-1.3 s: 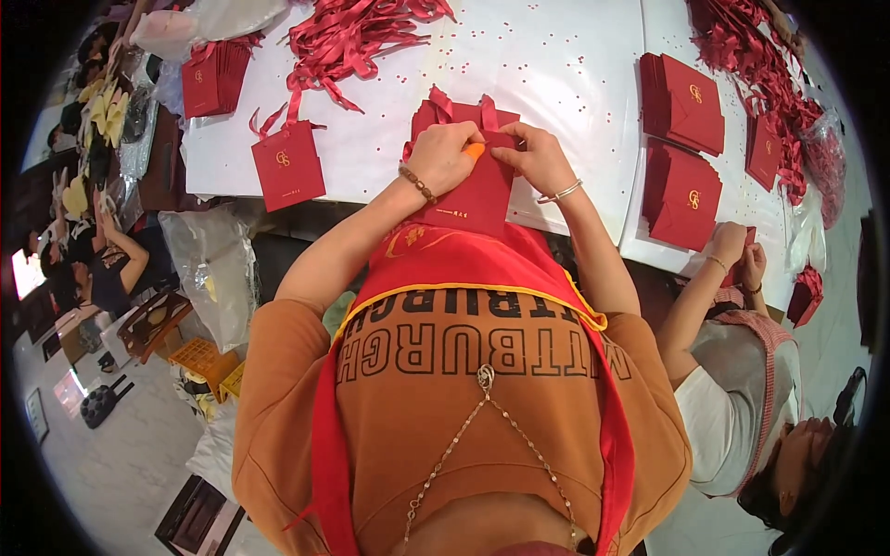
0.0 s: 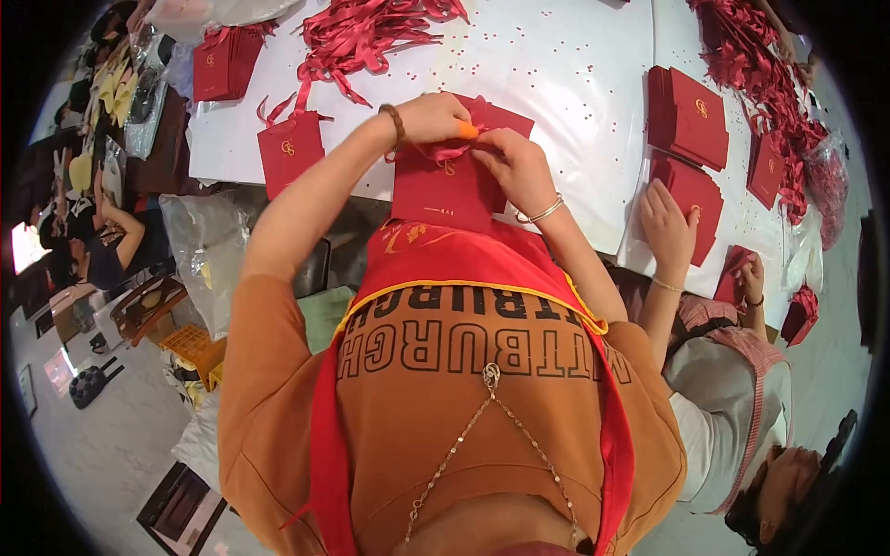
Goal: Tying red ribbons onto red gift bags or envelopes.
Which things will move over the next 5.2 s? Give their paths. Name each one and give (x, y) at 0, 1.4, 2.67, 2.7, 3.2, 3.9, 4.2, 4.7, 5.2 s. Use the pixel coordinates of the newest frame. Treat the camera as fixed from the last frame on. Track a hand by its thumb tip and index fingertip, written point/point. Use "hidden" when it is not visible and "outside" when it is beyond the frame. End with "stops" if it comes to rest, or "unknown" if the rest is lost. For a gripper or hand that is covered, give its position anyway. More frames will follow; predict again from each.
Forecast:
red gift bag with gold logo: (445, 181) (425, 175) (414, 137) (408, 139) (284, 153) (276, 141) stops
red gift bag with gold logo: (510, 128) (510, 128) (510, 128) (510, 128) (510, 128) (446, 144) (455, 144) (449, 157) (458, 163)
red satin ribbon: (445, 150) (436, 165) (460, 109) (457, 108) hidden hidden hidden hidden hidden
red satin ribbon: hidden hidden (346, 90) (346, 90) (346, 90) (346, 90) (338, 80) (384, 92) (384, 96)
left hand: (472, 129)/(465, 137) (424, 102)/(418, 82) (417, 109)/(410, 94) (418, 111)/(409, 95) (278, 145)/(261, 135) (332, 98)/(332, 87) (390, 115)/(387, 107) (436, 129)/(441, 121) (439, 128)/(440, 121)
right hand: (480, 153)/(482, 138) (482, 153)/(484, 139) (482, 131)/(495, 109) (483, 126)/(497, 104) (431, 142)/(432, 125) (490, 131)/(491, 123) (507, 123)/(510, 113) (463, 140)/(474, 118) (467, 131)/(472, 120)

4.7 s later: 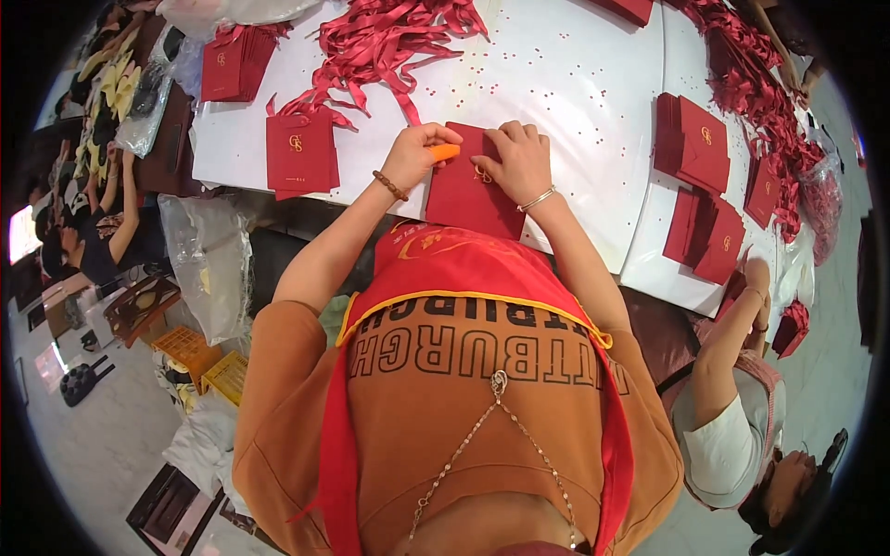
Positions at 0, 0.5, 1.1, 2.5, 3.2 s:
red satin ribbon: (407, 108) (407, 111) (409, 114) (433, 159) (430, 149)
left hand: (454, 147)/(459, 139) (456, 146)/(457, 139) (460, 149)/(462, 144) (465, 144)/(454, 146) (403, 104)/(388, 107)
right hand: (479, 159)/(491, 137) (484, 150)/(488, 139) (482, 148)/(482, 138) (473, 164)/(478, 151) (485, 156)/(491, 141)

